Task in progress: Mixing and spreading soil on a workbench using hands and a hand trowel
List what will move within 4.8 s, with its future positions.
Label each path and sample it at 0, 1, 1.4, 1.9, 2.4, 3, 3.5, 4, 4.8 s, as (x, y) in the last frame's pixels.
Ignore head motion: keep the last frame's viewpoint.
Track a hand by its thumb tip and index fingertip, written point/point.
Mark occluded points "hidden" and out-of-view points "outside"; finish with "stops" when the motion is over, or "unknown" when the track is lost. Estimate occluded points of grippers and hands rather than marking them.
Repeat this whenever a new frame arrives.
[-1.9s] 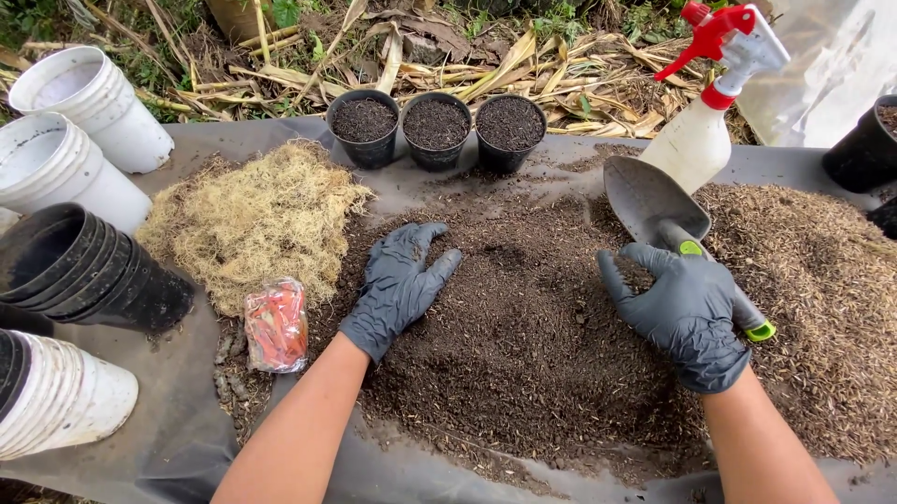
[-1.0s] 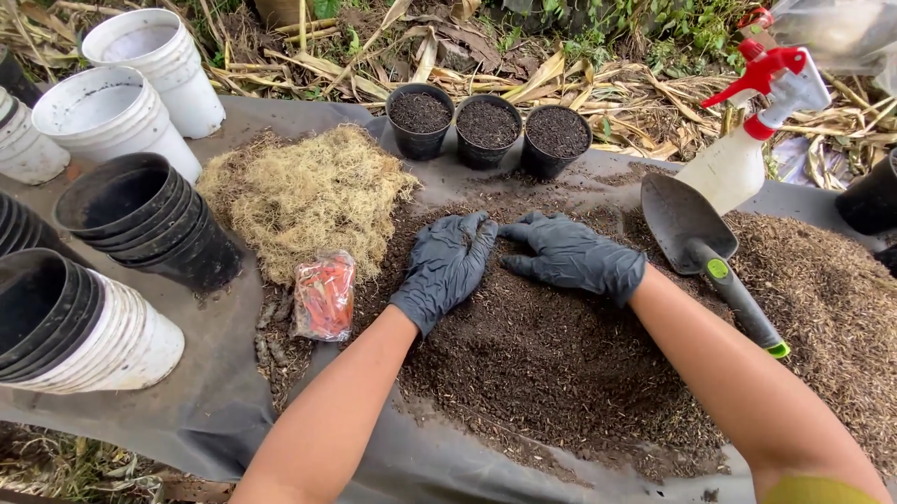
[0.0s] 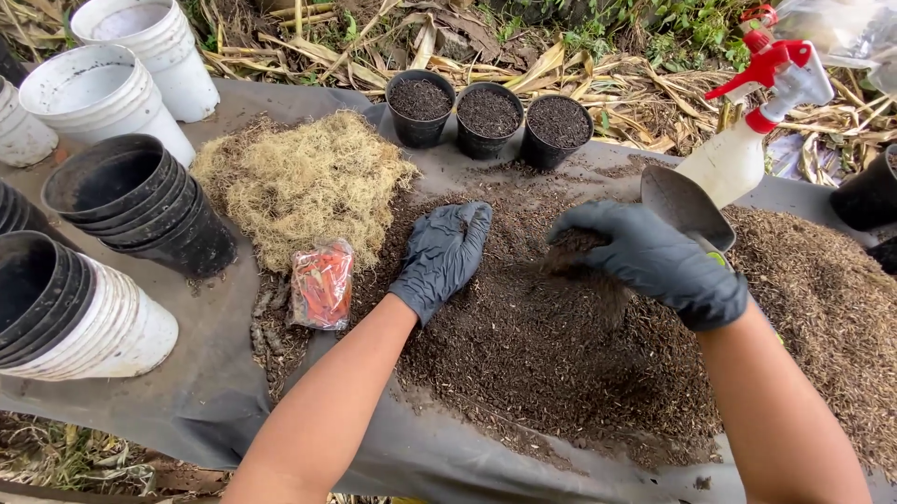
pile of dark potting soil: (540, 325) (551, 313) (551, 313) (551, 313) (551, 313) (551, 313) (553, 312) (560, 315) (567, 315)
left hand: (491, 209)/(486, 208) (493, 209)/(491, 218) (506, 220)/(493, 209) (500, 228)/(489, 211) (504, 232)/(493, 212) (502, 233)/(482, 228) (496, 217)/(499, 210) (553, 348)/(549, 232) (522, 283)/(524, 242)
right hand: (552, 264)/(528, 232) (614, 257)/(613, 246) (600, 252)/(593, 242) (602, 253)/(596, 247) (606, 253)/(598, 246) (607, 254)/(602, 243) (624, 245)/(614, 238) (551, 316)/(557, 246) (633, 245)/(639, 213)

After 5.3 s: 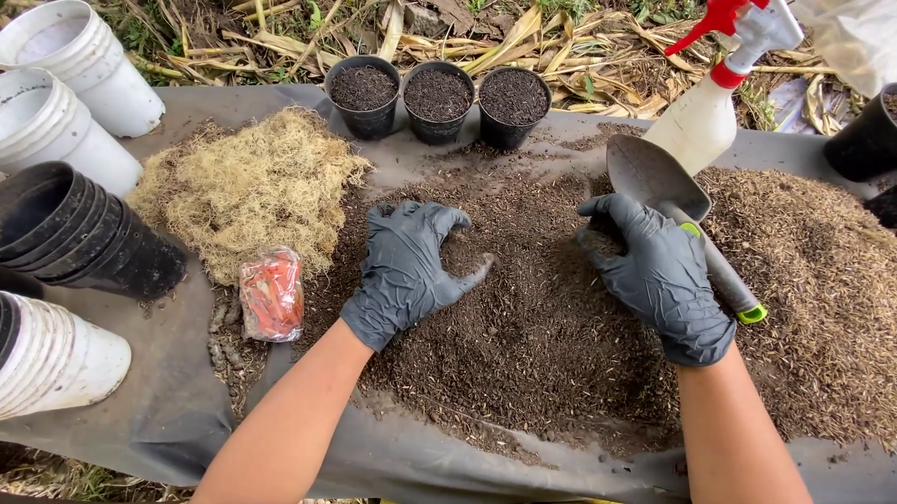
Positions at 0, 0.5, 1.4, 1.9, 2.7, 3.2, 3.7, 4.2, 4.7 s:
metal hand trowel with grey and green handle: (677, 218) (677, 218) (677, 218) (677, 218) (677, 218) (677, 218) (677, 218) (681, 222) (668, 187)
left hand: (489, 263)/(471, 217) (502, 270)/(476, 198) (489, 270)/(465, 219) (486, 267)/(466, 218) (489, 264)/(469, 218) (488, 264)/(470, 219) (487, 267)/(471, 219) (486, 257)/(456, 212) (433, 202)/(429, 181)
right hand: (586, 233)/(583, 206) (592, 223)/(591, 217) (567, 238)/(570, 226) (573, 232)/(573, 228) (573, 233)/(576, 231) (570, 233)/(575, 232) (570, 234)/(573, 234) (661, 213)/(724, 236) (674, 197)/(677, 207)

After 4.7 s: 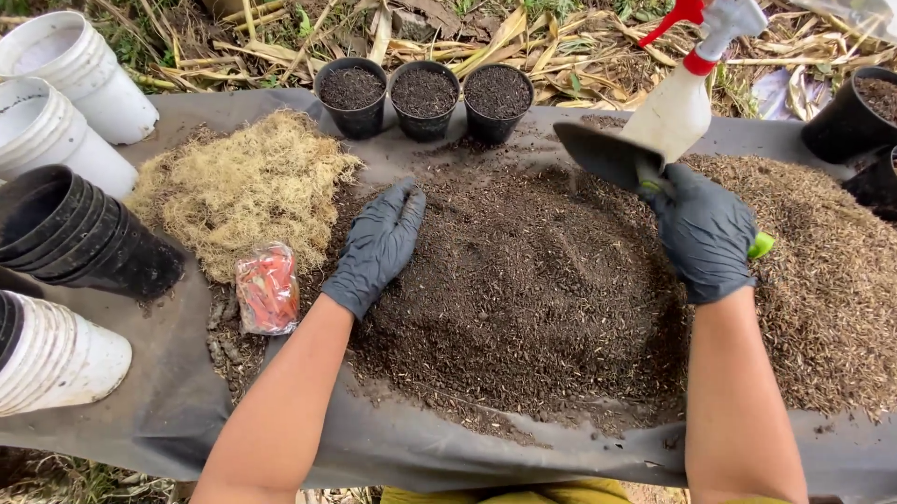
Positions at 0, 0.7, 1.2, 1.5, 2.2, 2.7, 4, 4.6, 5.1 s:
metal hand trowel with grey and green handle: (648, 174) (565, 189) (614, 197) (614, 192) (615, 194) (613, 195) (625, 214) (657, 420) (552, 384)
pile of dark potting soil: (519, 287) (505, 296) (516, 292) (516, 292) (516, 292) (516, 292) (513, 305) (525, 300) (514, 291)
left hand: (422, 196)/(418, 177) (416, 188)/(437, 177) (430, 200)/(423, 176) (436, 214)/(424, 192) (433, 214)/(424, 199) (433, 215)/(426, 200) (432, 199)/(453, 173) (434, 218)/(456, 211) (392, 188)/(447, 206)
right hand: (654, 183)/(658, 193) (575, 198)/(574, 181) (612, 201)/(621, 189) (611, 198)/(613, 191) (602, 199)/(610, 193) (600, 199)/(608, 193) (616, 226)/(642, 241) (641, 431)/(666, 397) (577, 396)/(559, 364)

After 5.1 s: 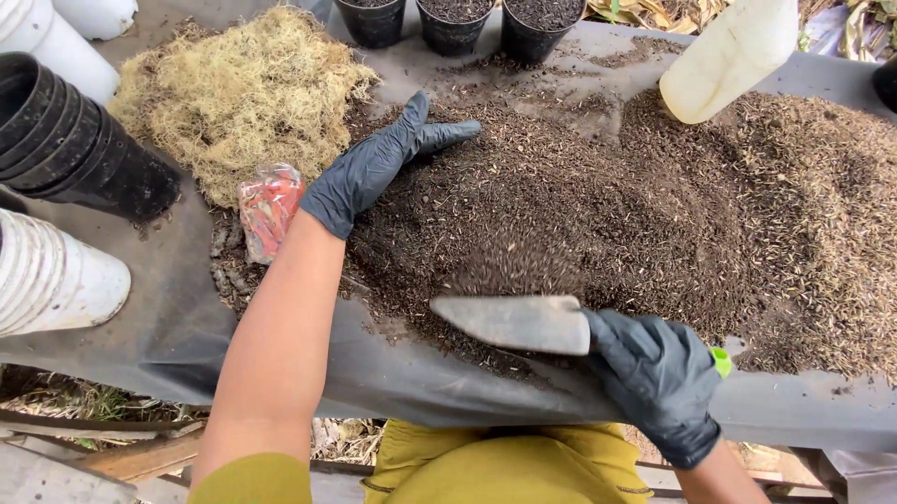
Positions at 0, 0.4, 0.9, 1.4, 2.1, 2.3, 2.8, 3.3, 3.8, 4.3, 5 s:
metal hand trowel with grey and green handle: (575, 329) (535, 312) (611, 237) (599, 334) (808, 287) (794, 272) (789, 204) (754, 188) (736, 123) (707, 150) (606, 108)
left hand: (426, 97)/(483, 127) (422, 96)/(487, 126) (418, 103)/(436, 97) (430, 117)/(446, 112) (426, 150)/(440, 129) (417, 159)/(437, 135) (435, 152)/(445, 130) (445, 155)/(450, 129) (446, 155)/(457, 134) (461, 147)/(461, 125) (460, 126)/(434, 82)
right hand: (601, 342)/(589, 310) (534, 339)/(549, 321) (594, 243)/(609, 231) (606, 354)/(604, 323) (797, 297)/(813, 323) (786, 282)/(802, 295) (796, 208)/(810, 205) (756, 197)/(746, 213) (728, 139)/(750, 105) (697, 161)/(708, 160) (614, 133)/(611, 119)

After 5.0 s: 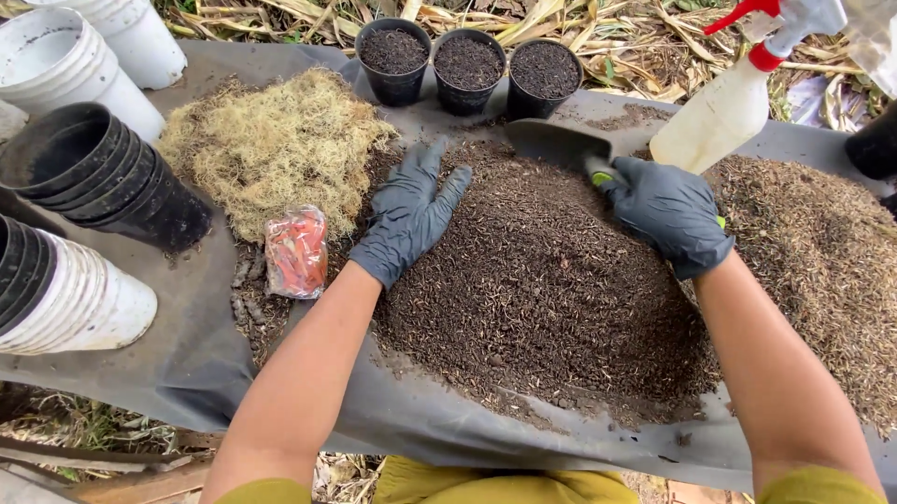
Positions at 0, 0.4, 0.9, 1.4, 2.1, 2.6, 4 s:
metal hand trowel with grey and green handle: (598, 165) (653, 202) (752, 263) (704, 290) (723, 257) (678, 286) (743, 259)
left hand: (469, 177)/(447, 138) (480, 181)/(493, 174) (504, 241)/(518, 197) (493, 232)/(508, 209) (471, 216)/(487, 208) (486, 192)/(465, 128) (496, 221)/(501, 184)
right hand: (606, 187)/(603, 175) (664, 202)/(643, 188) (737, 264)/(750, 257) (705, 292)/(707, 284) (715, 266)/(729, 250) (673, 282)/(685, 273) (740, 258)/(748, 270)

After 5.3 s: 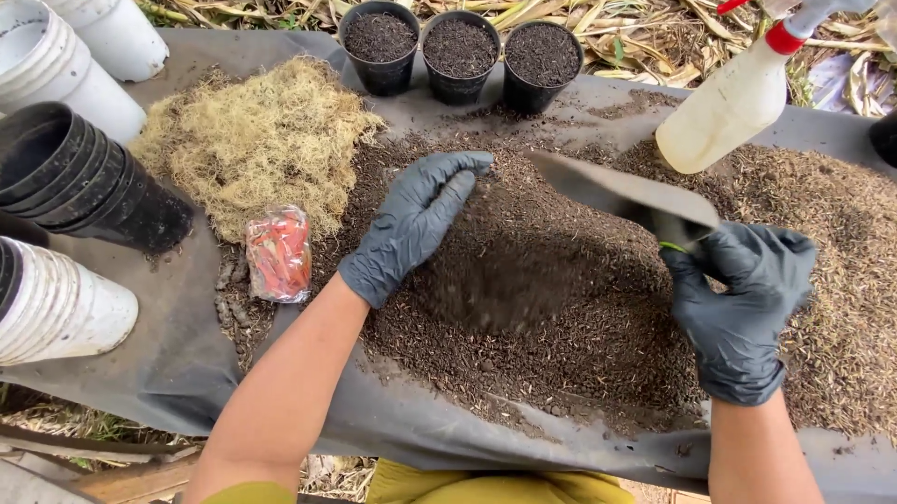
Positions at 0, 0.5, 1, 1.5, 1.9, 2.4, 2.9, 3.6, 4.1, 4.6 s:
metal hand trowel with grey and green handle: (677, 228) (664, 163) (546, 159) (700, 170) (666, 187) (662, 217) (695, 236) (708, 238) (699, 237) (697, 235)
left hand: (469, 176)/(491, 155) (421, 160)/(426, 154) (434, 157)/(404, 158) (438, 165)/(438, 145) (481, 189)/(460, 168) (523, 247)/(526, 189) (513, 217)/(485, 213) (492, 225)/(494, 187) (490, 230)/(497, 190) (502, 230)/(499, 202)
right hand: (665, 226)/(688, 250) (671, 167)/(684, 184) (549, 186)/(549, 161) (706, 173)/(703, 193) (657, 205)/(680, 191) (659, 236)/(649, 221) (703, 255)/(703, 259) (693, 264)/(715, 255) (686, 266)/(710, 258) (685, 268)/(712, 267)

